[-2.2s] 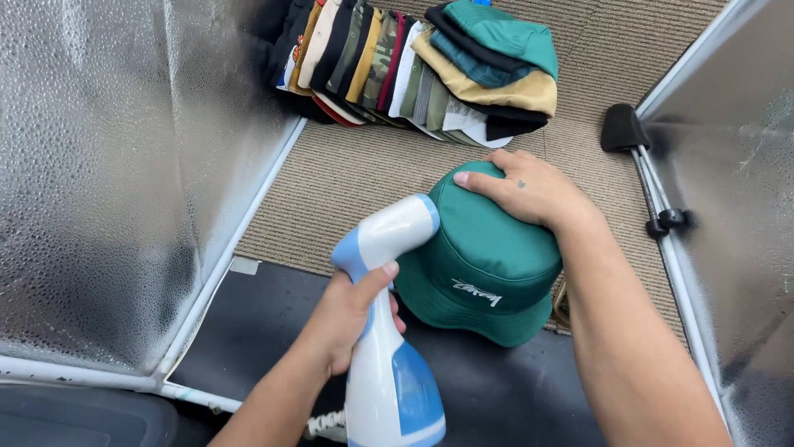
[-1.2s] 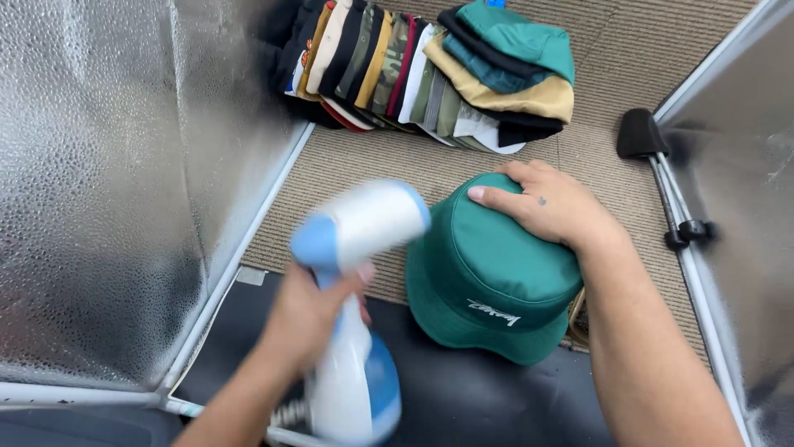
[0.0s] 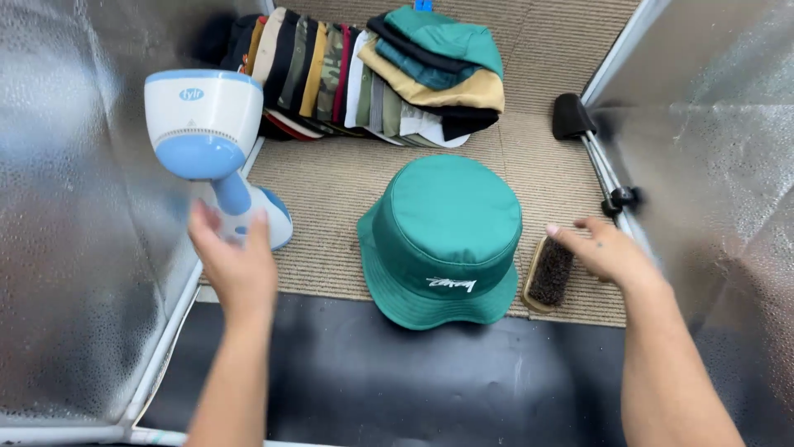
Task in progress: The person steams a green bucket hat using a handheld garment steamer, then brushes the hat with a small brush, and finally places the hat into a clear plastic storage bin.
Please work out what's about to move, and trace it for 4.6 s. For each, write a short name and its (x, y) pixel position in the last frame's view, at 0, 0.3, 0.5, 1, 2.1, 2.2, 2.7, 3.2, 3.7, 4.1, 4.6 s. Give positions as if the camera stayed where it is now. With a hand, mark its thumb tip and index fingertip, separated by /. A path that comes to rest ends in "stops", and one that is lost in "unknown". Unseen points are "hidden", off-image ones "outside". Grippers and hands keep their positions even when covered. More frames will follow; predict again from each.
small wooden bristle brush: (548, 273) (550, 285) (581, 201) (424, 263) (490, 187) (543, 174) (504, 166) (369, 302) (373, 248) (365, 231) (352, 270)
left hand: (258, 214)/(198, 203) (394, 298)/(361, 284) (402, 303)/(400, 311) (414, 319)/(416, 310) (412, 335)/(414, 325) (415, 332)/(417, 322) (412, 329)/(410, 343) (389, 314)/(336, 273) (382, 237)/(350, 220) (382, 222)/(353, 197) (375, 239)/(368, 239)
right hand: (550, 226)/(576, 225) (514, 246)/(540, 242) (616, 186)/(627, 177) (428, 299)/(412, 254) (500, 230)/(505, 198) (552, 199)/(557, 177) (501, 169)/(500, 170) (399, 349)/(403, 308) (455, 169)/(452, 170) (454, 176)/(449, 171) (455, 182)/(448, 171)

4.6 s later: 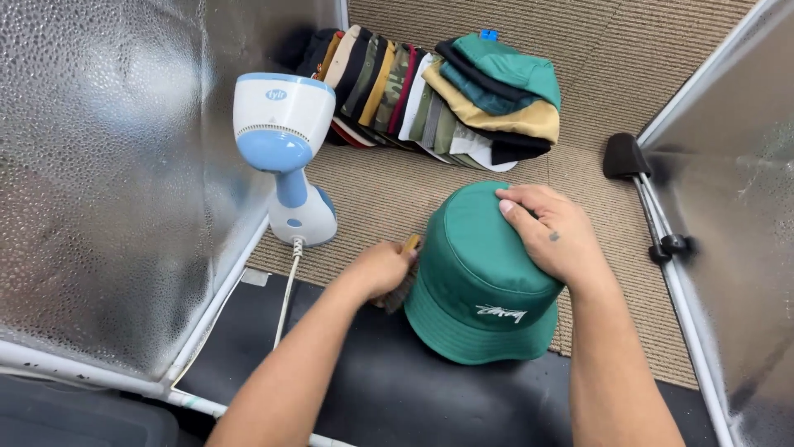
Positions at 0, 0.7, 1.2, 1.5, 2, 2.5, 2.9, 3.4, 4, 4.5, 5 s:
green bucket hat with white logo: (485, 273) (510, 280) (507, 279) (499, 279) (493, 276) (510, 274) (508, 274) (501, 273) (512, 278) stops
small wooden bristle brush: (402, 276) (446, 262) (440, 252) (422, 230) (412, 225) (434, 267) (433, 246) (420, 272) (427, 295) (438, 262) (439, 268)
left hand: (418, 251)/(409, 251) (446, 262)/(415, 219) (441, 246)/(416, 212) (426, 211)/(406, 180) (407, 199)/(399, 188) (437, 265)/(404, 230) (430, 234)/(410, 205) (428, 261)/(417, 261) (418, 286)/(408, 262) (437, 254)/(406, 228) (447, 262)/(427, 249)
right hand: (506, 206)/(500, 195) (524, 200)/(520, 191) (520, 201)/(518, 188) (515, 200)/(515, 190) (557, 218)/(567, 222) (535, 205)/(540, 197) (539, 210)/(542, 206) (540, 208)/(540, 203) (550, 201)/(549, 179) (541, 204)/(536, 186) (544, 203)/(539, 186)

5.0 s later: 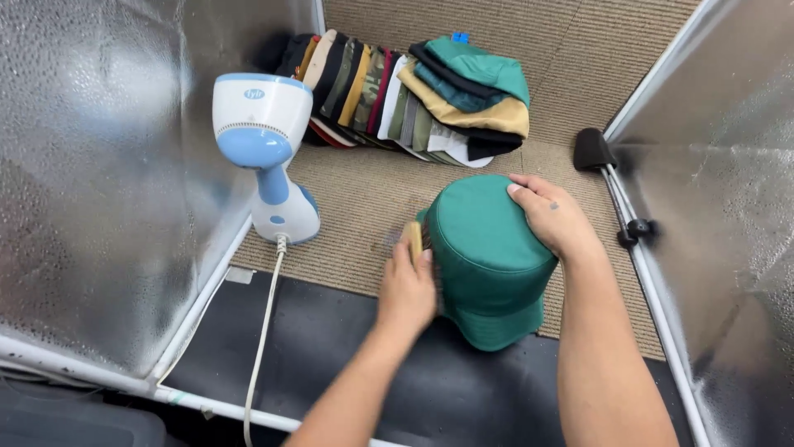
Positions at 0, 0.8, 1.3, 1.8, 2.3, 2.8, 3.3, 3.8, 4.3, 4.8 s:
green bucket hat with white logo: (489, 261) (481, 259) (483, 247) (469, 248) (468, 245) (471, 246) stops
small wooden bristle brush: (419, 258) (401, 256) (424, 230) (391, 237) (354, 204) stops
left hand: (426, 251)/(408, 242) (413, 229)/(401, 233) (429, 239)/(396, 205) (401, 225)/(386, 228) (336, 188)/(336, 196) (410, 173)/(385, 174) (437, 184)/(396, 193) (439, 192)/(413, 191) (433, 190)/(430, 196) (427, 188)/(431, 182)
right hand: (514, 191)/(509, 177) (513, 190)/(506, 175) (482, 183)/(490, 176) (490, 187)/(492, 180) (494, 191)/(490, 181) (503, 193)/(503, 175) (528, 201)/(524, 212) (521, 210)/(523, 199) (519, 215)/(519, 204) (518, 198)/(524, 203)

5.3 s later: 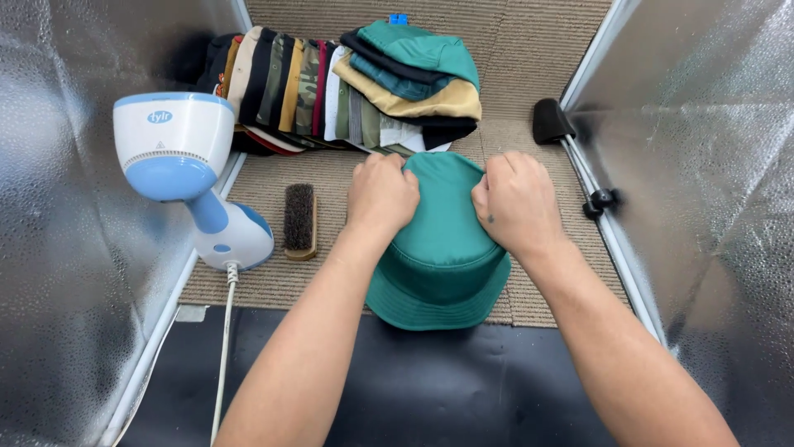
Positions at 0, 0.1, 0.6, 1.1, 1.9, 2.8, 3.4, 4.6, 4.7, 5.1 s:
green bucket hat with white logo: (439, 240) (440, 239) (440, 233) (438, 235) (438, 231) (438, 219) (446, 238) (435, 213) (437, 212) (442, 183)
left hand: (406, 174)/(399, 168) (400, 174)/(400, 168) (394, 159)/(397, 160) (388, 195)/(377, 207) (409, 233)/(395, 254) (416, 227)/(408, 253) (394, 172)/(390, 188) (402, 179)/(382, 187) (387, 174)/(386, 196) (407, 133)/(402, 152)
right hand: (490, 180)/(493, 177) (491, 182)/(493, 180) (478, 164)/(483, 166) (495, 203)/(505, 203) (482, 232)/(500, 246) (489, 230)/(508, 230) (481, 181)/(490, 176) (474, 189)/(494, 196) (470, 184)/(484, 179) (489, 136)/(498, 134)

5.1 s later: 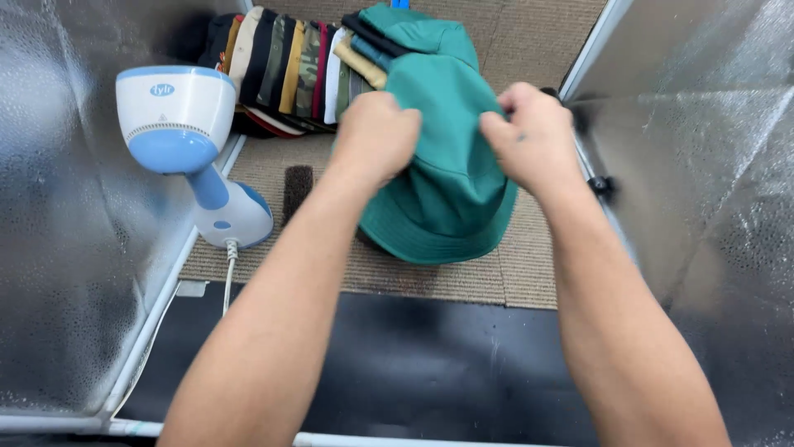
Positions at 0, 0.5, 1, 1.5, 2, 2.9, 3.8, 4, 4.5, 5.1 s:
green bucket hat with white logo: (440, 164) (454, 195) (475, 242) (493, 328) (489, 340) (437, 346) (435, 372) (427, 395) (433, 390) (431, 378)
left hand: (407, 114)/(402, 133) (375, 140)/(346, 155) (397, 216)/(388, 204) (386, 288)/(385, 257) (481, 268)/(499, 260) (383, 337)/(373, 305) (364, 347)/(364, 346) (355, 332)/(361, 327) (361, 305)/(364, 300) (340, 285)/(341, 281)
right hand: (487, 119)/(496, 117) (519, 110)/(513, 114) (503, 174)/(494, 189) (603, 211)/(605, 233) (540, 379)/(577, 373) (491, 348)/(487, 295) (498, 340)/(487, 328) (493, 324)/(480, 314) (501, 307)/(489, 290) (494, 376)/(463, 305)

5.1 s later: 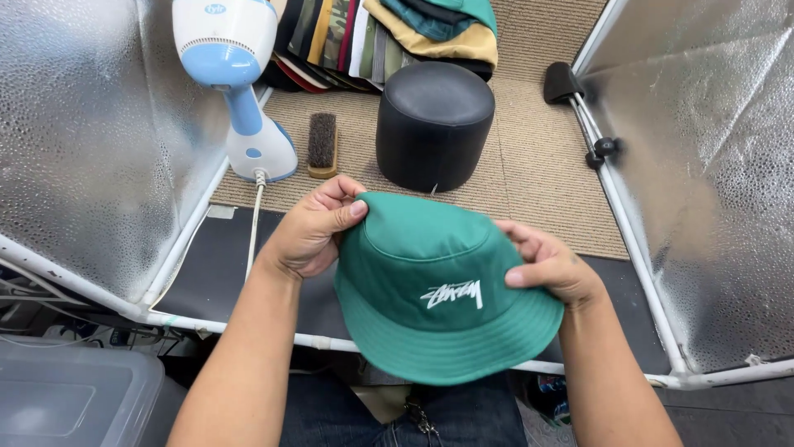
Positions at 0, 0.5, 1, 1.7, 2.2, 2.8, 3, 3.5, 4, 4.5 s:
green bucket hat with white logo: (444, 286) (424, 264) (466, 210) (440, 247) (447, 262) (440, 255) (444, 260) (462, 239) (429, 229) (438, 228)
left hand: (362, 202)/(363, 200) (358, 173)/(357, 169) (354, 172)/(331, 167) (357, 250)/(365, 256) (366, 230)/(375, 241) (351, 215)/(361, 237) (368, 208)/(375, 222) (369, 246)/(377, 245) (344, 247)/(352, 249) (357, 247)/(384, 222)
right hand: (503, 282)/(476, 224) (560, 251)/(500, 238) (493, 262)/(479, 232) (527, 271)/(519, 244) (480, 215)/(463, 172) (474, 181)/(460, 154) (462, 168)/(457, 142) (546, 175)/(520, 155) (508, 278)/(495, 235) (507, 271)/(505, 234)

